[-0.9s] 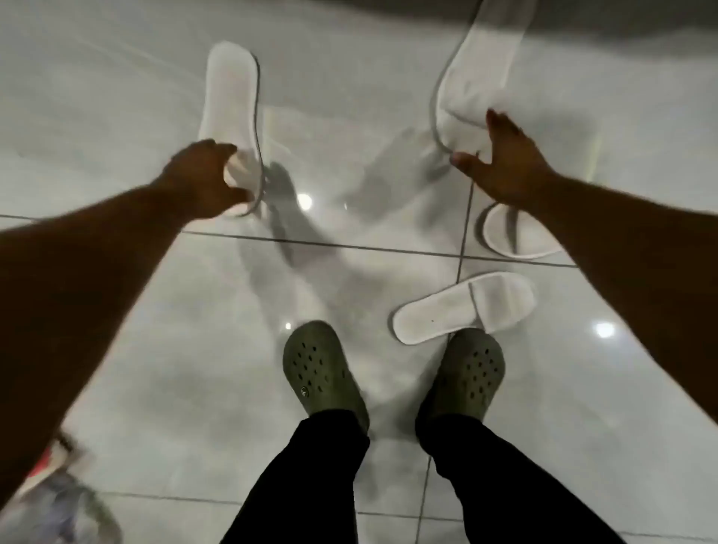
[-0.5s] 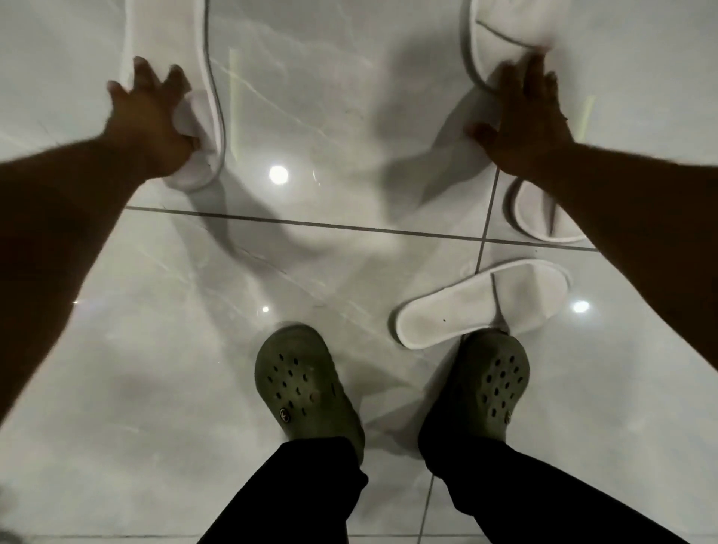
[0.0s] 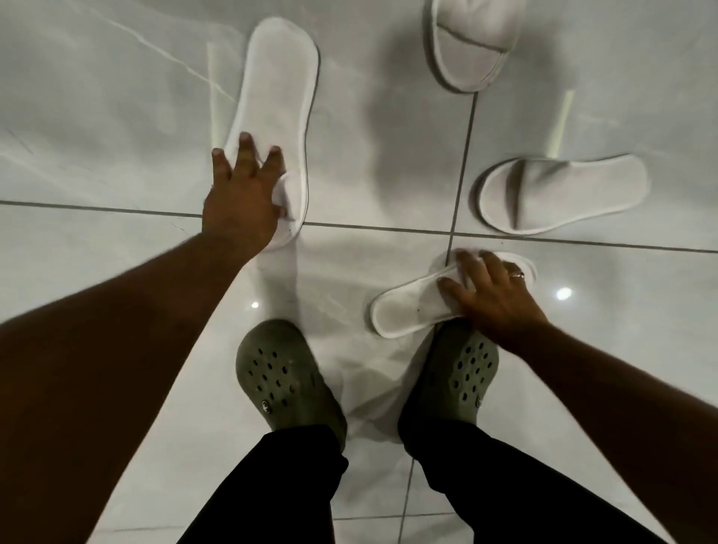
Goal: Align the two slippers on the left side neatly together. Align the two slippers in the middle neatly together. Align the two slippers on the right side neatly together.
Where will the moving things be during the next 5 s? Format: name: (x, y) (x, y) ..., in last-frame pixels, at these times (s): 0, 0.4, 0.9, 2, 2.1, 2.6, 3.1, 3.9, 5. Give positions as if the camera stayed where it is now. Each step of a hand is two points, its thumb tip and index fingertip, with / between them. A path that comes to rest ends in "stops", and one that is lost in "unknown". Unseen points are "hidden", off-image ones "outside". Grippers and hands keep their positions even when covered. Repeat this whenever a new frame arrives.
white slipper: (270, 130) (204, 91) (159, 79) (240, 37) (240, 37) (240, 37) (240, 37) (109, 95) outside
white slipper: (449, 295) (388, 205) (297, 112) (335, 36) (335, 36) (335, 36) (335, 36) (211, 119) (40, 78)
white slipper: (477, 28) (477, 28) (477, 28) outside (478, 3) (449, 124) (476, 134) (467, 133) (467, 133)
white slipper: (563, 194) (563, 194) (563, 194) (587, 178) (595, 161) (574, 140) (567, 152) (506, 148) (546, 132)
left hand: (282, 208)/(273, 147) (219, 169)/(202, 105) (192, 163)/(167, 97) (467, 92)/(483, 8) (454, 106)/(473, 29) (444, 212)/(450, 169) (452, 204)/(443, 149) (175, 184)/(158, 104) (347, 187)/(341, 97)
right hand: (469, 316)/(449, 278) (398, 214)/(421, 186) (309, 136)/(339, 106) (492, 193)/(562, 169) (497, 199)/(560, 155) (527, 232)/(537, 155) (506, 235)/(539, 143) (253, 214)/(257, 120) (455, 205)/(523, 125)

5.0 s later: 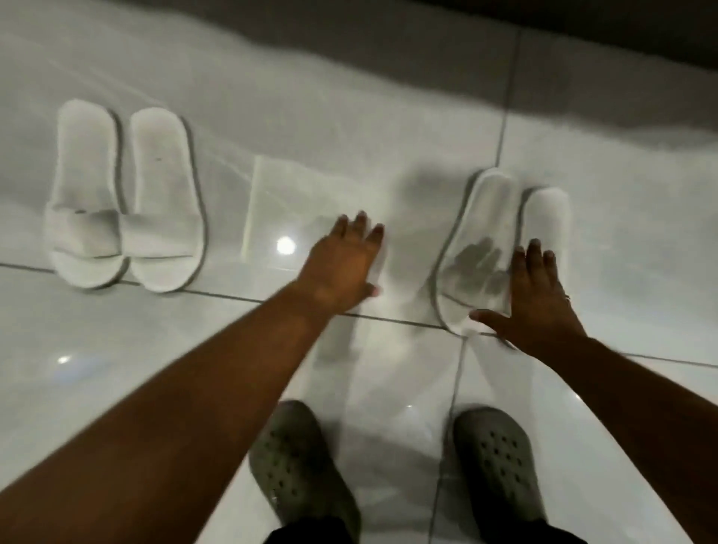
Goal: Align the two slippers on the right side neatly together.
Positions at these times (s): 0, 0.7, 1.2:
white slipper: (479, 250) (601, 275) (680, 288)
white slipper: (543, 260) (682, 286) outside
left hand: (377, 287)/(377, 219) (594, 334)/(606, 276) (670, 348)/(684, 290)
right hand: (469, 309)/(525, 248) (629, 344)/(662, 284) (701, 361)/outside

